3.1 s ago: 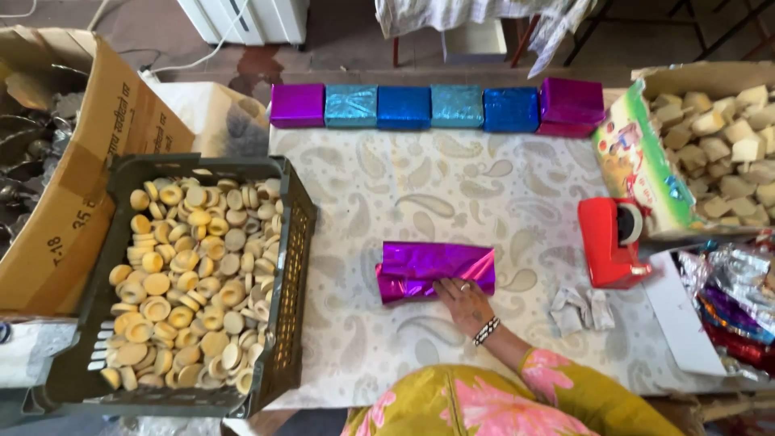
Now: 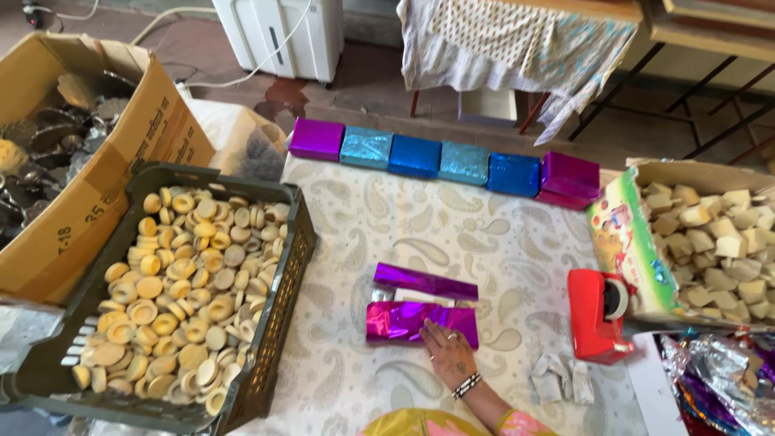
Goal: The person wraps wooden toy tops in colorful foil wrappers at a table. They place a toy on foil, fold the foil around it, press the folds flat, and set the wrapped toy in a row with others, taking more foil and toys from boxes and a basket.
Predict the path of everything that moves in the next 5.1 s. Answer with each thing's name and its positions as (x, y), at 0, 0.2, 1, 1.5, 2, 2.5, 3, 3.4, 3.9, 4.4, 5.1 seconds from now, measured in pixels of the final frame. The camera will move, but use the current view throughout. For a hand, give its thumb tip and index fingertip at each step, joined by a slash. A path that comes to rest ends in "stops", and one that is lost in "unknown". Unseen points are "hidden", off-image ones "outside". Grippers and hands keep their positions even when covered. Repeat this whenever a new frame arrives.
right hand: (428, 347)/(422, 329) (427, 351)/(421, 333) (426, 351)/(419, 335) (432, 354)/(421, 335) (431, 348)/(421, 332) (431, 349)/(421, 330) (431, 350)/(423, 329) (437, 313)/(436, 307) (431, 298)/(435, 288) (430, 303)/(432, 299) (439, 322)/(436, 315)

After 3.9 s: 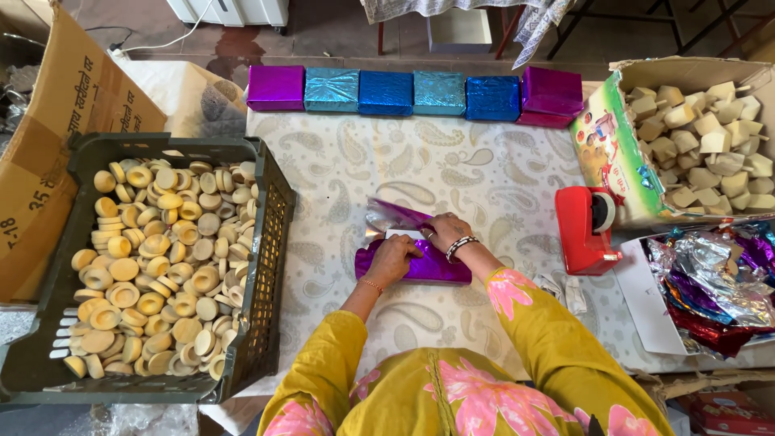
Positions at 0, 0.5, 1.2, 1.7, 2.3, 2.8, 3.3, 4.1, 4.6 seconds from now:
left hand: (408, 257)/(421, 256) (407, 259)/(421, 258) (404, 254)/(402, 237) (404, 258)/(407, 249) (413, 280)/(408, 257) (413, 277)/(412, 252) (413, 276)/(412, 255) (409, 283)/(411, 258) (402, 274)/(409, 256)
right hand: (423, 231)/(427, 221) (423, 235)/(424, 232) (434, 252)/(430, 245) (438, 269)/(431, 261) (435, 277)/(429, 266) (441, 271)/(436, 261) (426, 274)/(424, 251) (435, 271)/(420, 253) (440, 269)/(435, 252)

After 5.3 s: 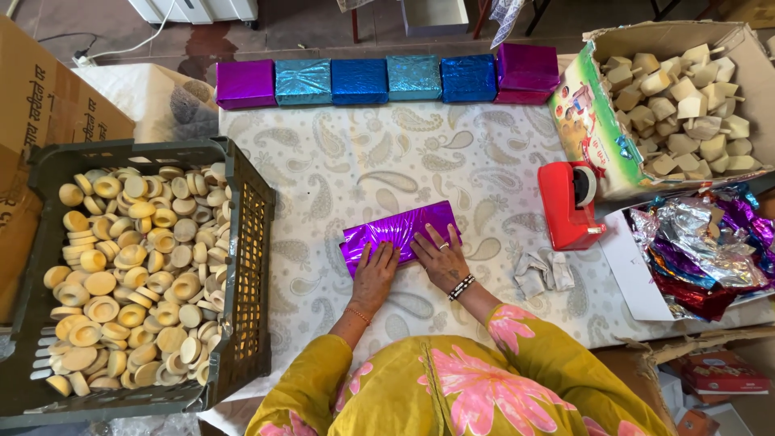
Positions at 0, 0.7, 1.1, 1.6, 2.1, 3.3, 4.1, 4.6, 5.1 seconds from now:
left hand: (389, 267)/(396, 248) (389, 252)/(398, 234) stops
right hand: (419, 258)/(411, 239) (438, 242)/(434, 227) (430, 251)/(417, 232) (507, 237)/(507, 225) (599, 219)/(601, 217) (596, 222)/(595, 218) (594, 235)/(600, 233) (593, 231)/(593, 233) (591, 231)/(590, 235)

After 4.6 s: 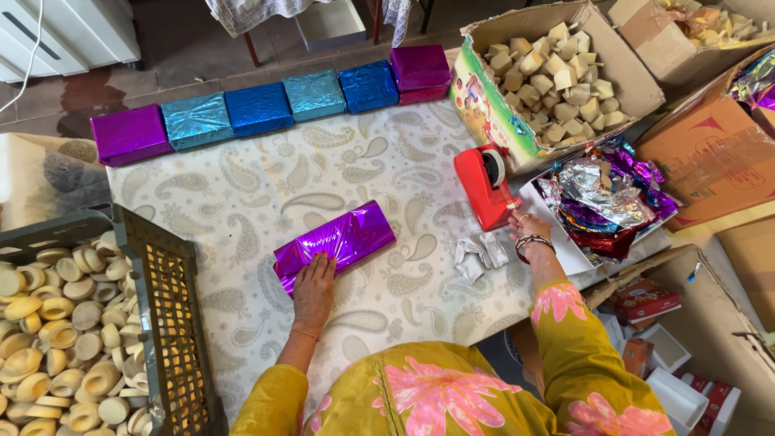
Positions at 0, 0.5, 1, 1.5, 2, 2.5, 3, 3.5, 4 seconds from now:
strip of clear tape: (510, 207) (511, 209) (513, 218) (409, 253) (349, 258) (351, 262) (342, 259) (340, 258) (344, 263)
right hand: (515, 210)/(515, 212) (514, 211)/(514, 214) (513, 218)/(515, 220) (416, 246)/(411, 241) (344, 257)/(352, 262) (350, 259)/(356, 263) (338, 258)/(347, 260) (339, 259)/(349, 259) (341, 261)/(358, 270)

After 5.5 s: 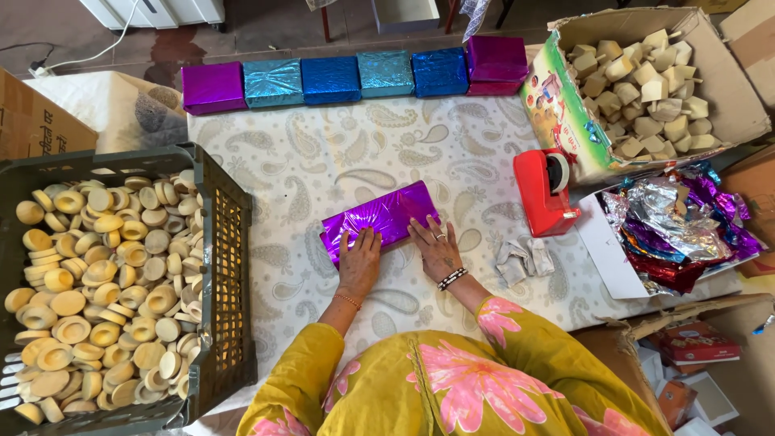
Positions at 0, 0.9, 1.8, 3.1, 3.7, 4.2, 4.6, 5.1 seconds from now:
strip of clear tape: hidden hidden (564, 202) (564, 210) (566, 213) (566, 215) (569, 218) (494, 223)
left hand: (375, 249)/(377, 232) (397, 240)/(405, 222) stops
right hand: (426, 253)/(409, 226) (493, 223)/(494, 212) (566, 204)/(568, 205) (570, 219)/(574, 212) (574, 215)/(570, 220) (569, 217)/(568, 221) (571, 219)/(571, 222) (497, 219)/(496, 218)

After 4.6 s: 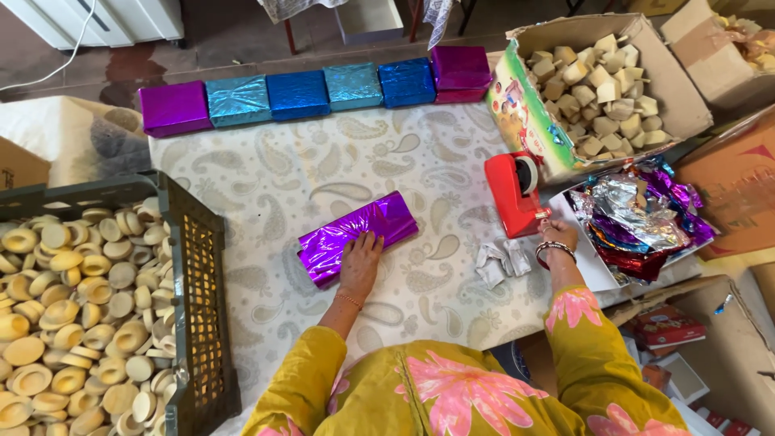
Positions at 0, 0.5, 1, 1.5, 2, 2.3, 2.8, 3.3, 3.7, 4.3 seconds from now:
strip of clear tape: (540, 218) (469, 229) (393, 235) (402, 233) (391, 237) (389, 237) hidden hidden hidden hidden
left hand: (373, 254)/(379, 236) (374, 254)/(379, 236) (373, 255)/(378, 237) (371, 255)/(377, 237) (371, 254)/(376, 237) (370, 254)/(376, 237) (370, 256)/(376, 237) (370, 258)/(373, 234) (345, 275)/(338, 251) (362, 282)/(348, 259)
right hand: (542, 219)/(542, 222) (472, 225)/(471, 224) (394, 229)/(392, 233) (403, 226)/(402, 229) (387, 235)/(388, 241) (386, 236)/(391, 242) (394, 246)/(396, 252) (387, 255)/(381, 235) (392, 255)/(382, 237) (382, 262)/(366, 248)

